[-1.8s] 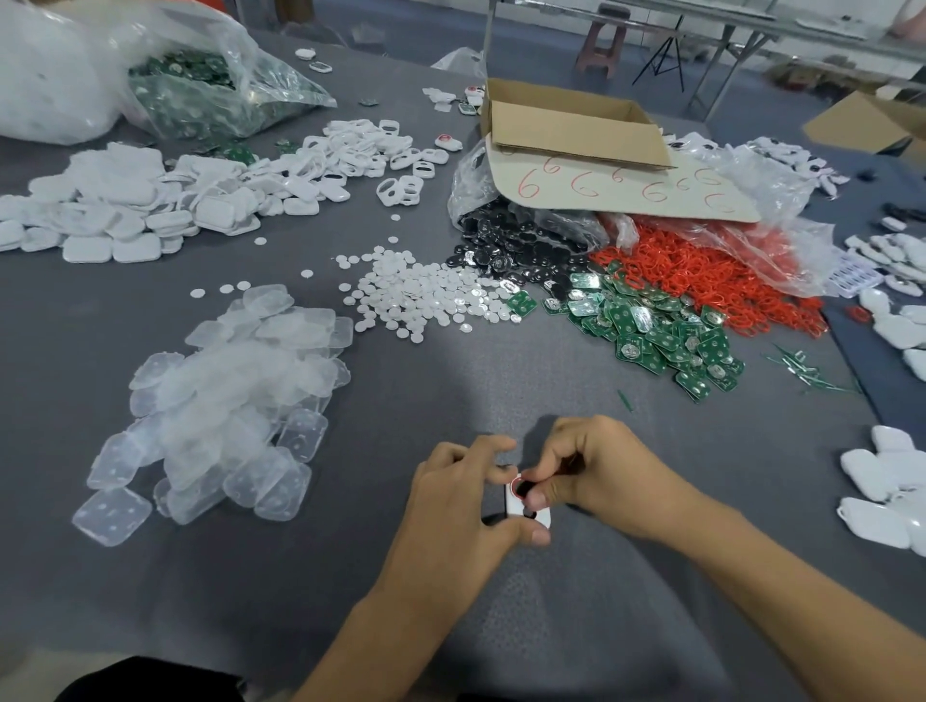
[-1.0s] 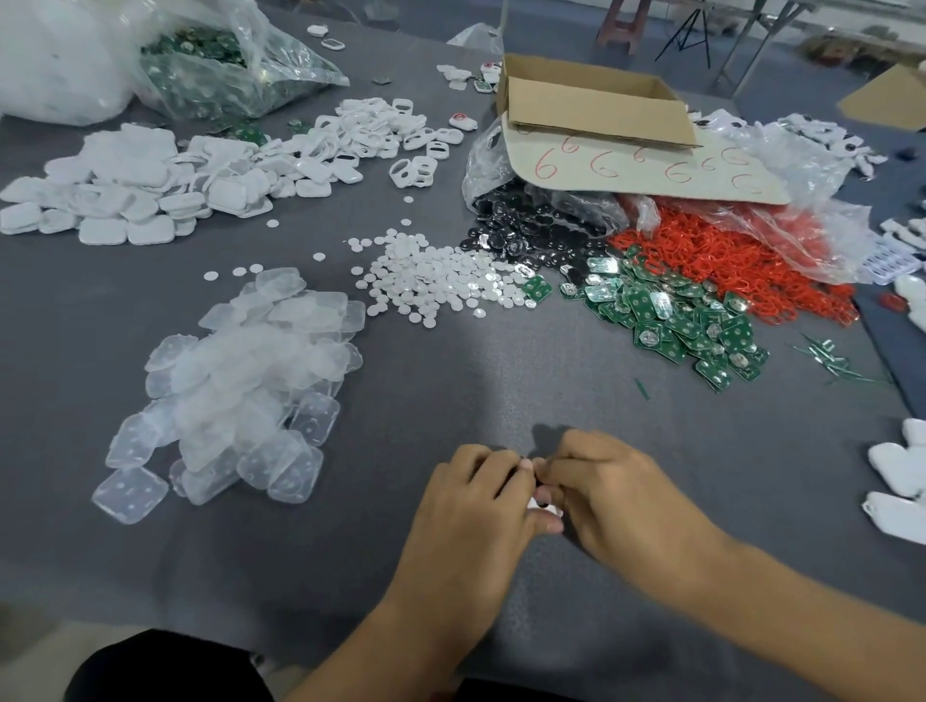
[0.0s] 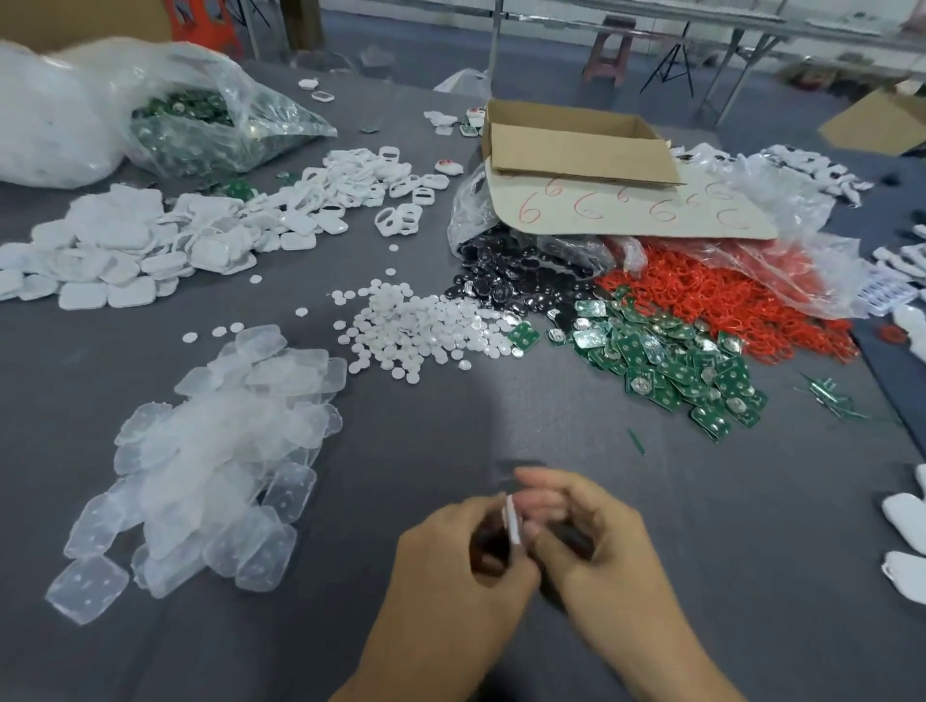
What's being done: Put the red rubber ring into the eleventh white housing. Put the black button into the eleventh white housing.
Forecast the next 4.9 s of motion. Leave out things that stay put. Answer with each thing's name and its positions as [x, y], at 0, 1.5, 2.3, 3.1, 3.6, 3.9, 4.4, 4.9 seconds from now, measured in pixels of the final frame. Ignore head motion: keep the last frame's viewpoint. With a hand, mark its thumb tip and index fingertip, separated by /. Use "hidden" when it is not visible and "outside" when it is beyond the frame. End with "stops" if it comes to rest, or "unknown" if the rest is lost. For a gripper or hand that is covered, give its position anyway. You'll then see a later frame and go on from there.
black button: hidden [586, 501] hidden [502, 521] [498, 522] [496, 520] [494, 508] [492, 506]
left hand: [533, 548]/[535, 508] [607, 527]/[574, 482] [519, 556]/[486, 451] [511, 566]/[513, 499] [505, 567]/[515, 499] [511, 568]/[510, 498] [516, 549]/[504, 485] [515, 548]/[504, 483]
right hand: [530, 534]/[509, 491] [634, 535]/[576, 480] [507, 521]/[489, 507] [505, 531]/[495, 503] [499, 530]/[493, 503] [495, 533]/[497, 499] [484, 377]/[483, 376] [520, 416]/[510, 416]

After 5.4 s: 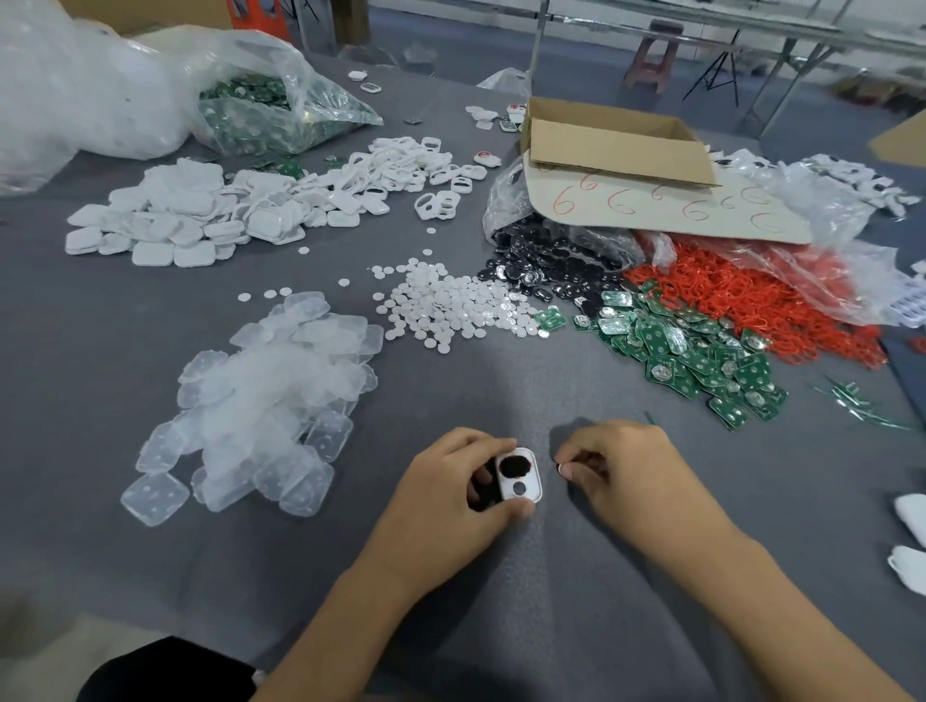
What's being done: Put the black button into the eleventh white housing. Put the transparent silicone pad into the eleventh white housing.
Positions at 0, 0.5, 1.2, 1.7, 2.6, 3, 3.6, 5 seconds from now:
small white disc: [560, 468] [521, 488] [521, 486] [521, 485] [518, 481] [518, 481] hidden hidden
transparent silicone pad: [327, 434] [327, 434] [327, 434] [327, 434] [337, 432] [466, 413] [522, 466] [518, 474]
left hand: [532, 506]/[523, 445] [536, 509]/[523, 441] [532, 512]/[503, 428] [532, 504]/[507, 435] [303, 444]/[290, 426] [471, 435]/[443, 401] [555, 525]/[497, 418] [547, 520]/[519, 450]
right hand: [566, 471]/[560, 470] [529, 490]/[526, 493] [523, 466]/[511, 465] [531, 461]/[506, 464] [358, 429]/[364, 425] [491, 413]/[479, 404] [536, 435]/[522, 441] [568, 448]/[564, 432]

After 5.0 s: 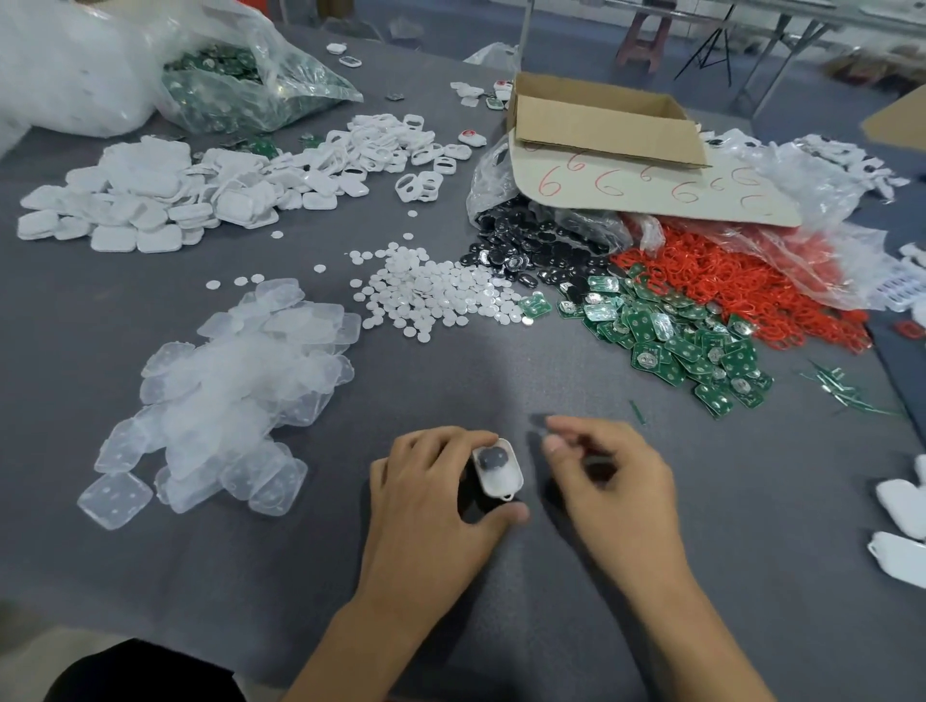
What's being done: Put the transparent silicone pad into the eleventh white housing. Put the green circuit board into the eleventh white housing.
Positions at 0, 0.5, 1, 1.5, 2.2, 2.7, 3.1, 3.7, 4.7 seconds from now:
white plastic housing: [498, 469] [517, 448] [522, 457] [522, 457] [522, 457] [522, 457] [522, 457] [514, 469] [512, 463]
black button: [493, 457] [509, 440] [510, 442] [513, 444] [513, 444] [513, 444] [513, 444] hidden hidden
transparent silicone pad: [498, 468] [515, 448] [516, 449] [516, 449] [516, 449] [516, 449] [516, 449] [511, 467] hidden
green circuit board: hidden [712, 398] [576, 453] [553, 475] [543, 487] [541, 481] [593, 511] [539, 459] [518, 461]
left hand: [528, 514]/[500, 443] [550, 497]/[533, 407] [564, 468]/[541, 418] [540, 492]/[546, 455] [532, 489]/[523, 485] [533, 493]/[534, 465] [558, 493]/[487, 421] [524, 494]/[467, 382] [519, 481]/[471, 389]
right hand: [550, 440]/[546, 424] [699, 393]/[712, 379] [591, 465]/[582, 432] [561, 487]/[562, 451] [551, 501]/[562, 457] [541, 507]/[546, 467] [596, 535]/[588, 502] [546, 479]/[532, 448] [517, 481]/[516, 457]

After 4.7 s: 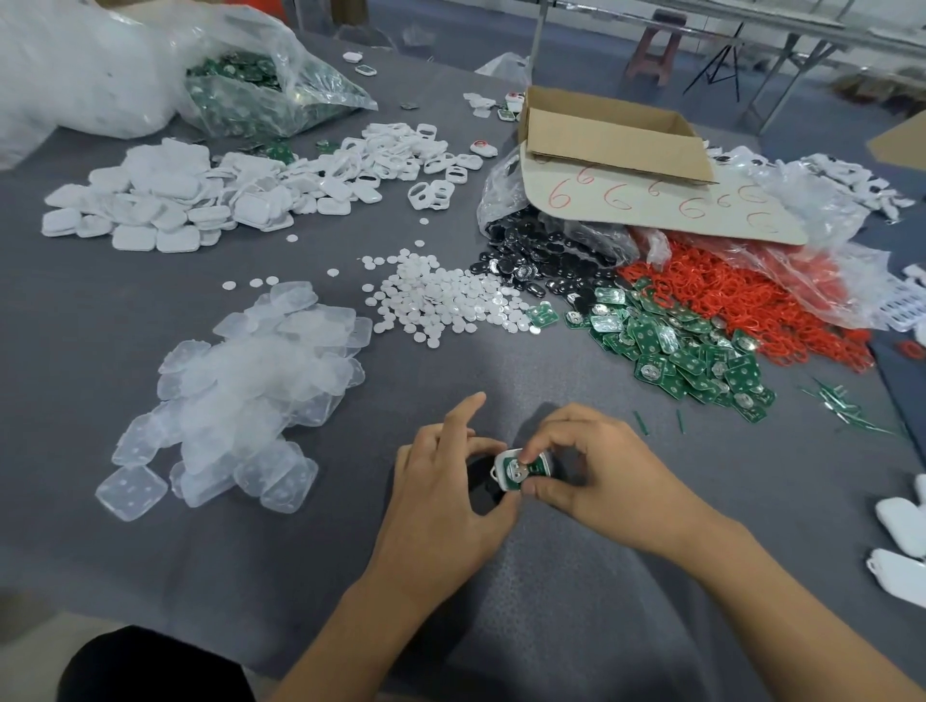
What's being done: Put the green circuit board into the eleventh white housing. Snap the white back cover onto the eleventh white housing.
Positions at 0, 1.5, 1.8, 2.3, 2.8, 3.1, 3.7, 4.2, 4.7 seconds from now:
left hand: [524, 486]/[479, 396] [518, 490]/[490, 407] [522, 489]/[495, 410] [528, 493]/[510, 419] [386, 300]/[400, 275] [355, 300]/[363, 276] [540, 514]/[504, 418] [545, 519]/[503, 420] [394, 407]/[394, 377]
right hand: [522, 487]/[522, 463] [531, 472]/[525, 477] [529, 471]/[522, 474] [536, 449]/[519, 418] [413, 302]/[390, 277] [517, 292]/[506, 267] [607, 458]/[595, 437] [596, 460]/[593, 432] [454, 406]/[451, 369]

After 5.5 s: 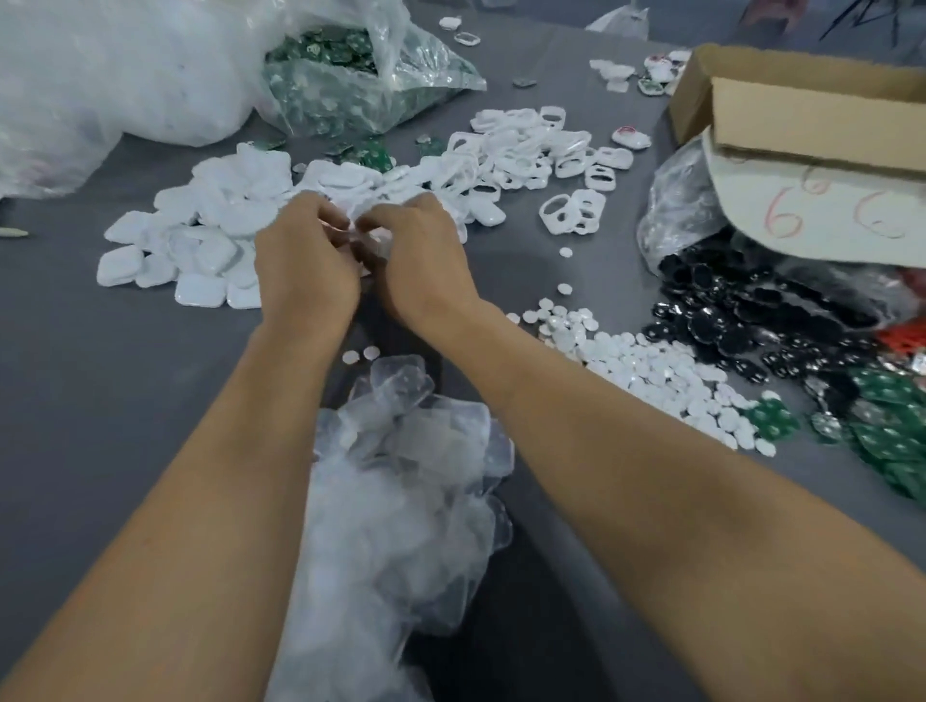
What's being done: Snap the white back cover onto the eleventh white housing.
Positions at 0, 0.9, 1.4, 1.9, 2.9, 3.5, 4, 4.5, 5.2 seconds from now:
white back cover: [368, 240] outside outside outside outside outside outside outside outside
left hand: [330, 246]/[341, 228] outside outside outside outside outside outside outside outside
right hand: [377, 244]/[364, 227] outside outside outside outside outside outside outside outside

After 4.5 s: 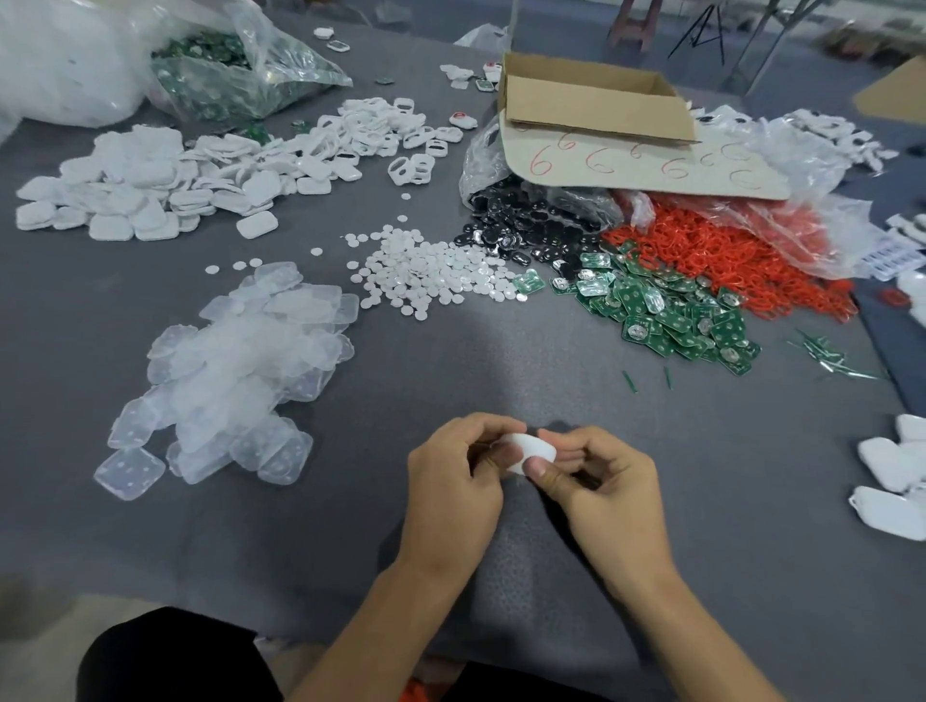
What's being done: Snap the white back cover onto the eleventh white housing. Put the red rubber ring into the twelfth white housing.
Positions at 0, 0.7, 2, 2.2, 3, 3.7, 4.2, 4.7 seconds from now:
white plastic housing: [528, 456] [621, 464] hidden hidden [858, 499] stops
white back cover: [528, 452] [620, 460] hidden hidden [859, 498] stops
white plastic housing: hidden hidden hidden [417, 165] [537, 443] [551, 457] [549, 456] [534, 469]
left hand: [505, 447]/[522, 431] [606, 454]/[628, 440] [397, 171]/[396, 157] [404, 160]/[398, 137] [520, 428]/[532, 416] [551, 476]/[539, 452] [558, 469]/[557, 428] [489, 451]/[524, 440]
right hand: [527, 467]/[534, 444] [626, 467]/[630, 444] [419, 183]/[418, 169] [412, 176]/[410, 157] [532, 446]/[538, 446] [599, 373]/[594, 357] [586, 376]/[584, 365] [638, 343]/[632, 327]

